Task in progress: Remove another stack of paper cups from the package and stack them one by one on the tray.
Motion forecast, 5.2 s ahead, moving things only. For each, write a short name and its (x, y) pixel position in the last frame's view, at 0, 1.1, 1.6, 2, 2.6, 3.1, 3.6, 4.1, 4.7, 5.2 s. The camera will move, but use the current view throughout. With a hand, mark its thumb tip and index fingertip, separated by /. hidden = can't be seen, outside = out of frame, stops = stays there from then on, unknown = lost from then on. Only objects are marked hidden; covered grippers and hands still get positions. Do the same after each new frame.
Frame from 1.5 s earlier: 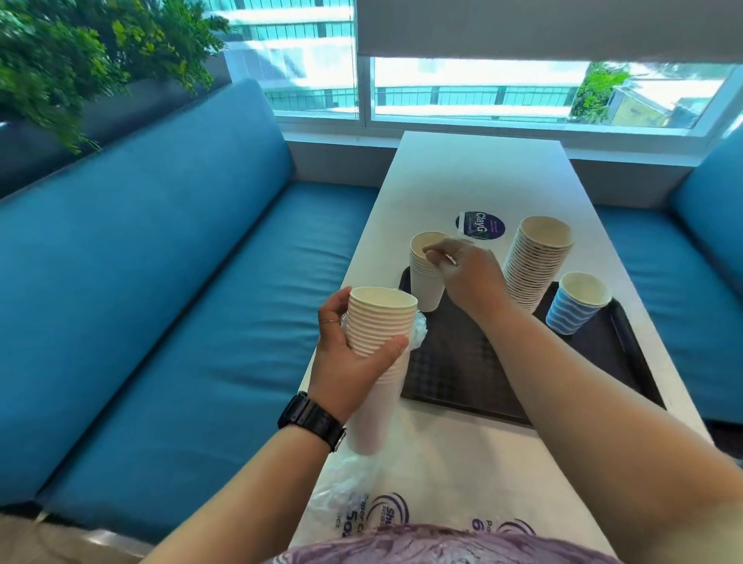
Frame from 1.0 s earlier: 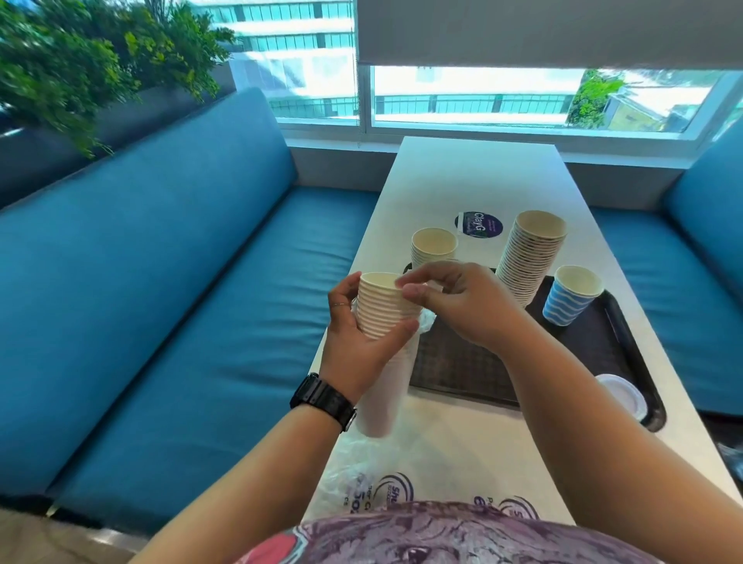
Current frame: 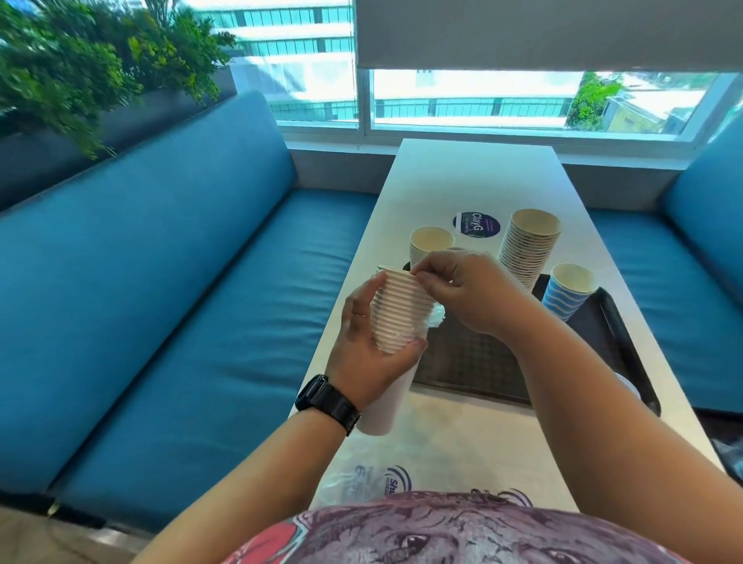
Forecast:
stack of white paper cups in clear plastic sleeve: (392, 347) (386, 354) (386, 351) (382, 350) (390, 356) (388, 361) (389, 364) (383, 363) (377, 353) (378, 354)
white paper cup: (405, 279) (429, 204) (428, 241) (430, 239) (430, 239) (430, 239) (430, 239) hidden hidden hidden
white paper cup: hidden hidden hidden hidden (400, 287) (400, 292) (400, 288) (431, 213) (425, 231) (426, 233)
left hand: (423, 341)/(383, 271) (414, 345)/(376, 280) (410, 343)/(369, 281) (408, 340)/(365, 278) (418, 344)/(375, 279) (417, 346)/(375, 283) (419, 347)/(376, 284) (411, 349)/(368, 286) (401, 342)/(359, 284) (402, 343)/(360, 286)
right hand: (418, 276)/(407, 278) (434, 191)/(433, 189) (448, 252)/(428, 245) (431, 257)/(422, 245) (423, 289)/(411, 284) (425, 287)/(414, 290) (423, 281)/(414, 273) (459, 197)/(458, 197) (431, 239)/(430, 237) (427, 253)/(421, 242)

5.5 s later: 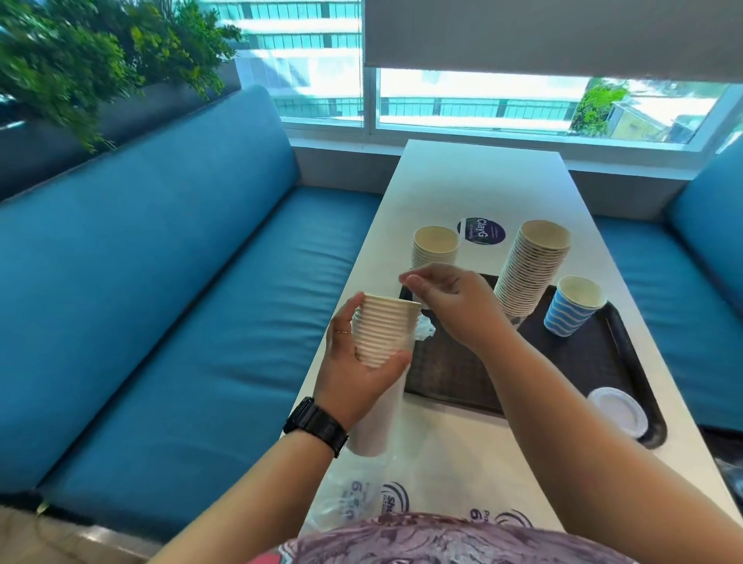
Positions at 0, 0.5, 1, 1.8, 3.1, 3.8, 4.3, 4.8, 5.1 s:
stack of white paper cups in clear plastic sleeve: (380, 370) (387, 375) (385, 375) (388, 384) (387, 370) (384, 370) (394, 385) (393, 390) (391, 396)
white paper cup: (390, 302) (402, 308) (399, 302) (415, 296) (432, 243) (438, 245) stops
white paper cup: hidden hidden hidden hidden hidden (396, 304) (413, 321) (414, 324) (412, 314)
left hand: (409, 356)/(363, 292) (423, 369)/(375, 289) (416, 365)/(378, 292) (419, 372)/(388, 300) (414, 361)/(380, 297) (414, 360)/(375, 295) (426, 371)/(386, 308) (425, 375)/(387, 313) (422, 375)/(384, 315)
right hand: (403, 278)/(398, 282) (393, 340)/(392, 318) (411, 297)/(398, 301) (430, 268)/(413, 252) (445, 249)/(435, 246) (413, 304)/(408, 303) (424, 317)/(414, 322) (429, 316)/(419, 324) (434, 287)/(430, 290)

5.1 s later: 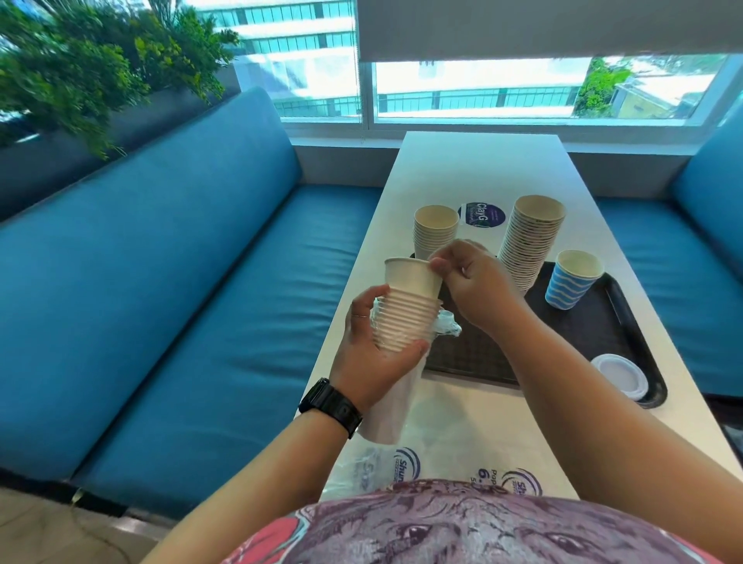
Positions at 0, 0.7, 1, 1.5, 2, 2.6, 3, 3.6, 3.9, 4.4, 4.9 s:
stack of white paper cups in clear plastic sleeve: (397, 361) (396, 357) (388, 351) (388, 349) (386, 342) (395, 340) (396, 343) (391, 352) (389, 349) (390, 347) (392, 342)
white paper cup: (412, 280) (431, 189) (430, 182) (434, 212) (434, 212) (434, 212) (434, 212) hidden hidden hidden hidden
white paper cup: hidden hidden hidden hidden (396, 284) (401, 276) (405, 279) (419, 241) (439, 164) (432, 212) (434, 212)
left hand: (425, 341)/(387, 287) (422, 344)/(382, 288) (413, 339)/(372, 287) (416, 339)/(374, 290) (420, 338)/(373, 282) (429, 347)/(371, 267) (428, 345)/(376, 267) (422, 351)/(373, 279) stops
right hand: (433, 259)/(429, 263) (443, 159)/(449, 164) (436, 164)/(445, 164) (440, 224)/(434, 208) (399, 298)/(399, 296) (404, 281)/(402, 288) (411, 275)/(399, 279) (433, 210)/(434, 211) (445, 158)/(446, 159) (453, 227)/(432, 213) (417, 251)/(409, 240)

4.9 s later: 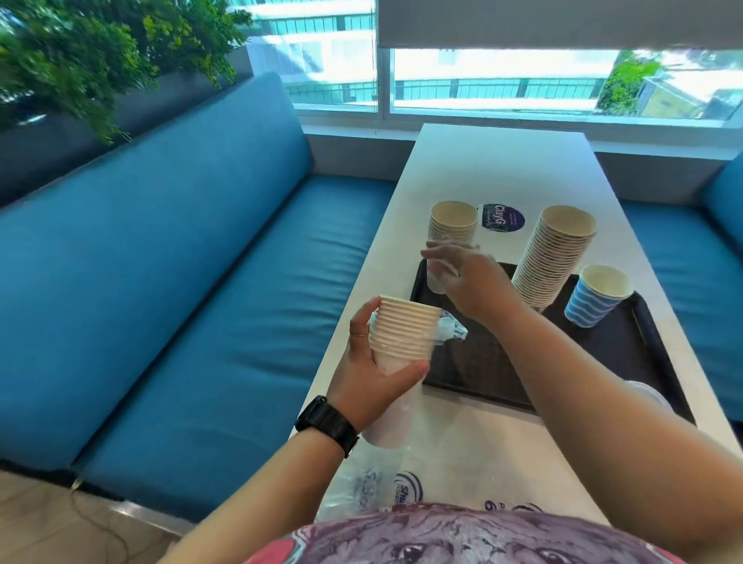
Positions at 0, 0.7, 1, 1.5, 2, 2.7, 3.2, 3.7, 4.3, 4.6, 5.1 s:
stack of white paper cups in clear plastic sleeve: (398, 365) (394, 373) (396, 377) (400, 385) (396, 383) (389, 371) (390, 371) (388, 370) (389, 373) (395, 378) (395, 381)
white paper cup: (410, 306) (404, 310) (407, 312) (417, 291) (423, 287) (460, 180) (452, 215) stops
white paper cup: hidden hidden hidden hidden hidden hidden hidden (394, 311) (400, 316) (410, 320) (422, 297)
right hand: (431, 263)/(422, 250) (425, 307)/(412, 310) (431, 306)/(417, 310) (437, 276)/(444, 268) (427, 282)/(446, 246) (445, 187)/(478, 165) (439, 249)/(478, 207) (403, 291)/(398, 286) (424, 312)/(417, 314) (430, 297)/(423, 299) (442, 272)/(439, 277)

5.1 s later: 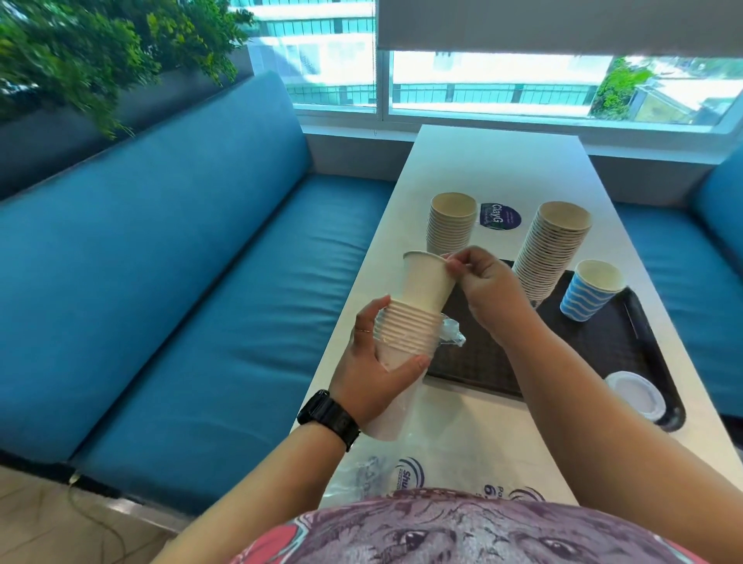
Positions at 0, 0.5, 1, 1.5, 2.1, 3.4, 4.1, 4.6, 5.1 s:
stack of white paper cups in clear plastic sleeve: (399, 365) (391, 362) (388, 353) (387, 354) (389, 353) (395, 355) (391, 361) (389, 352) (389, 350)
white paper cup: (427, 281) (431, 225) (448, 196) (451, 205) (451, 205) (451, 205) hidden hidden hidden
white paper cup: hidden hidden hidden hidden (399, 296) (408, 298) (436, 222) (450, 186) (453, 201)
left hand: (428, 360)/(390, 297) (422, 360)/(384, 297) (415, 351)/(377, 296) (415, 351)/(376, 296) (420, 354)/(375, 292) (425, 354)/(381, 287) (419, 357)/(379, 292) (416, 348)/(376, 287) (416, 346)/(375, 287)
right hand: (445, 262)/(442, 266) (457, 204)/(452, 209) (454, 195)/(451, 196) (457, 215)/(450, 191) (400, 306)/(398, 304) (409, 297)/(413, 305) (456, 181)/(454, 189) (453, 174)/(457, 177) (439, 210)/(438, 194)

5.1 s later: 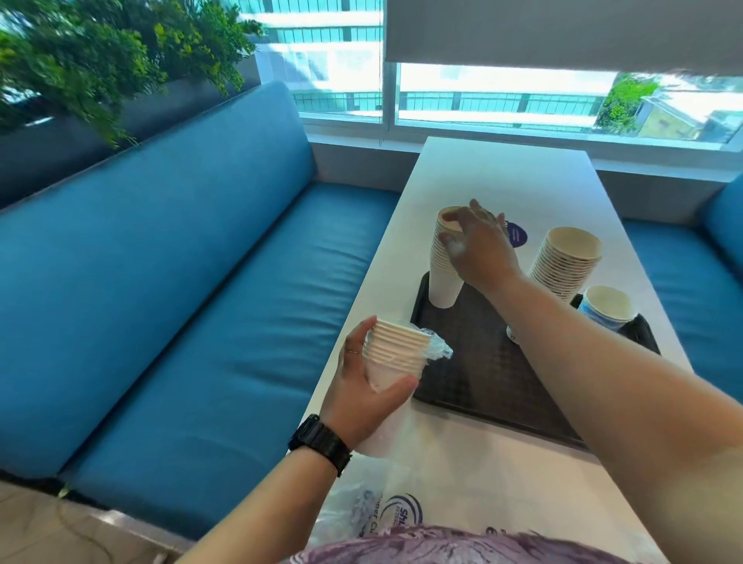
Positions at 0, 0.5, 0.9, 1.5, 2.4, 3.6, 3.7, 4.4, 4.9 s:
stack of white paper cups in clear plastic sleeve: (388, 383) (383, 378) (396, 374) (408, 339) (401, 363) (388, 360) (389, 359) (389, 360) (395, 361)
white paper cup: hidden hidden hidden hidden (413, 318) (465, 176) (462, 192) (458, 223) (458, 223)
left hand: (417, 379)/(375, 315) (415, 381)/(357, 312) (434, 400)/(362, 305) (399, 400)/(389, 371) (435, 363)/(384, 289) (414, 358)/(371, 307) (414, 358)/(372, 306) (420, 360)/(374, 307) (426, 360)/(380, 308)
right hand: (443, 233)/(443, 216) (379, 350)/(397, 344) (394, 352)/(413, 346) (410, 320)/(422, 300) (391, 328)/(396, 312) (475, 144)/(480, 149) (470, 165)/(477, 169) (452, 234)/(445, 218) (410, 321)/(409, 317)

